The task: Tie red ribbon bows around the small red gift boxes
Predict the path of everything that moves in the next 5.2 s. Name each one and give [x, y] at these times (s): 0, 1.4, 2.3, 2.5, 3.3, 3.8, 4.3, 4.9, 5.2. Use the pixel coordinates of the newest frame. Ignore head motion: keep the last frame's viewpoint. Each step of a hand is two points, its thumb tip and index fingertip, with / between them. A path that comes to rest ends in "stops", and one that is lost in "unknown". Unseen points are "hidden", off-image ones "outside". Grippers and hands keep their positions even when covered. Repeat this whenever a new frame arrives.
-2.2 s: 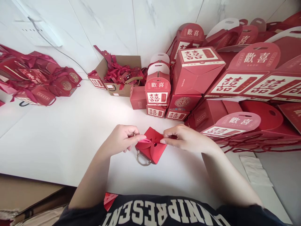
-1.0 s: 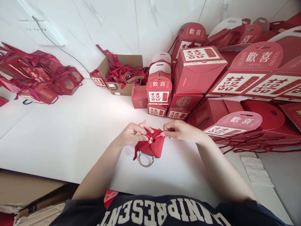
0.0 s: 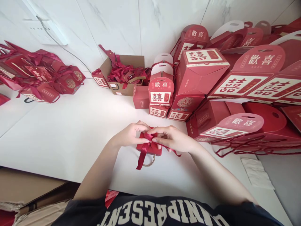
left hand: [151, 141]/[153, 140] [150, 134]/[144, 135] [145, 136]/[146, 142] [147, 138]/[147, 144] [144, 140]/[143, 139] [139, 144]/[138, 147] [131, 140]/[130, 145] [139, 148]/[146, 144] [141, 142]/[144, 142]
right hand: [154, 140]/[147, 137] [154, 138]/[151, 140] [154, 132]/[152, 133] [152, 135]/[150, 134] [152, 139]/[150, 138] [160, 134]/[162, 136] [160, 131]/[161, 133] [161, 135]/[158, 133] [160, 138]/[161, 140]

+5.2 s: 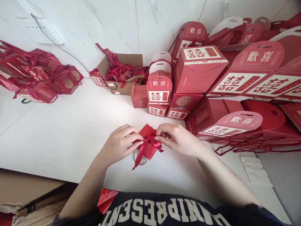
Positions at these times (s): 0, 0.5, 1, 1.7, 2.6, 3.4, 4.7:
small red gift box with rope handles: [148, 142] [149, 142] [146, 142] [143, 141] [142, 142] [144, 133] [145, 139]
red satin ribbon bow: [148, 140] [148, 139] [144, 140] [141, 140] [141, 139] [142, 131] [143, 137]
left hand: [139, 142]/[143, 141] [138, 140]/[141, 140] [142, 132]/[136, 140] [138, 131]/[136, 141] [137, 132]/[137, 143] [137, 126]/[133, 138] [143, 143]/[137, 141]
right hand: [158, 138]/[160, 139] [157, 132]/[153, 130] [153, 134]/[156, 139] [153, 136]/[155, 140] [155, 143]/[168, 150] [161, 135]/[163, 147] [153, 134]/[155, 138]

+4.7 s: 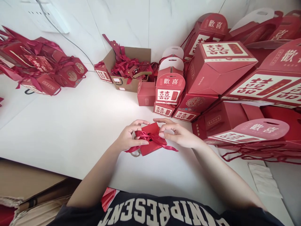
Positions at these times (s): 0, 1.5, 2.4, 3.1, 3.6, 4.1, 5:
small red gift box with rope handles: [150, 139] [150, 139] [151, 142] [152, 141] [151, 140] [149, 134] [147, 133]
red satin ribbon bow: [149, 137] [146, 137] [150, 140] [151, 139] [151, 137] [146, 131] [146, 130]
left hand: [149, 143]/[142, 140] [145, 130]/[142, 140] [152, 146]/[145, 140] [150, 146]/[141, 139] [149, 140]/[139, 136] [138, 127]/[131, 135] [143, 129]/[128, 137]
right hand: [160, 135]/[161, 139] [157, 140]/[161, 142] [170, 139]/[173, 144] [162, 137]/[166, 142] [162, 135]/[167, 140] [166, 134]/[171, 142] [140, 152]/[135, 145]

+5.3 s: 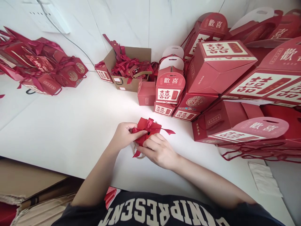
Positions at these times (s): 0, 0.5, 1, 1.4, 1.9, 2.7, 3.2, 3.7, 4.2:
small red gift box with rope handles: [147, 132] [147, 133] [147, 134] [147, 132] [149, 130] [150, 137] [151, 135] [152, 137] [154, 137]
red satin ribbon bow: [147, 129] [146, 130] [145, 132] [146, 130] [148, 127] [150, 133] [152, 132] [151, 133] [153, 137]
left hand: [146, 131]/[131, 136] [147, 134]/[132, 135] [147, 136]/[136, 137] [147, 135]/[137, 137] [149, 131]/[134, 135] [144, 130]/[133, 138] [144, 131]/[133, 138] [144, 132]/[132, 137] [146, 137]/[137, 142]
right hand: [141, 149]/[138, 147] [142, 161]/[140, 153] [150, 137]/[148, 125] [152, 143]/[151, 125] [153, 138]/[151, 120] [160, 136]/[163, 138] [157, 138]/[158, 132] [165, 131]/[166, 134] [151, 137]/[152, 137]

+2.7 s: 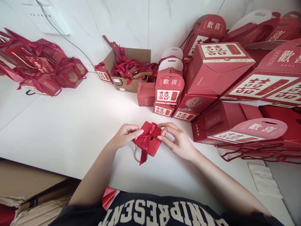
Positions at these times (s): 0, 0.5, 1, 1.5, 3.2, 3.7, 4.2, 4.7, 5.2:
small red gift box with rope handles: [149, 139] [150, 137] [151, 138] [153, 138] [136, 142] [31, 97] [28, 95] stops
red satin ribbon bow: [149, 135] [150, 134] [150, 135] [151, 139] [135, 140] [24, 85] [21, 85] stops
small red gift box with rounded flaps: [146, 94] [146, 94] [146, 94] [146, 94] [146, 94] [146, 94] [146, 94] [138, 103] [145, 129]
left hand: [143, 131]/[133, 138] [143, 132]/[133, 139] [143, 133]/[132, 138] [146, 138]/[137, 143] [136, 151]/[128, 128] [81, 109]/[63, 109] [128, 96]/[121, 88] [129, 97]/[129, 98] [143, 115]/[146, 115]
right hand: [160, 137]/[163, 139] [157, 139]/[158, 133] [165, 132]/[166, 135] [151, 139]/[152, 138] [159, 139]/[159, 143] [158, 139]/[159, 144] [157, 138]/[158, 143] [158, 142]/[158, 144] [153, 137]/[145, 134]

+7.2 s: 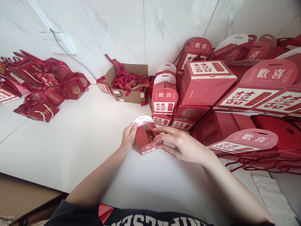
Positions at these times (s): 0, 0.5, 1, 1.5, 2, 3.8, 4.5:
long red satin ribbon: hidden hidden hidden hidden hidden [270, 187] [188, 157]
left hand: [137, 122]/[142, 125] [140, 127]/[147, 124] [143, 130]/[147, 128] [135, 110]/[135, 105] [127, 91]/[129, 92] outside [187, 164]/[191, 153]
right hand: [161, 145]/[155, 142] [157, 149]/[151, 146] [154, 142]/[144, 129] [153, 142]/[144, 134] [151, 142]/[143, 134] unknown

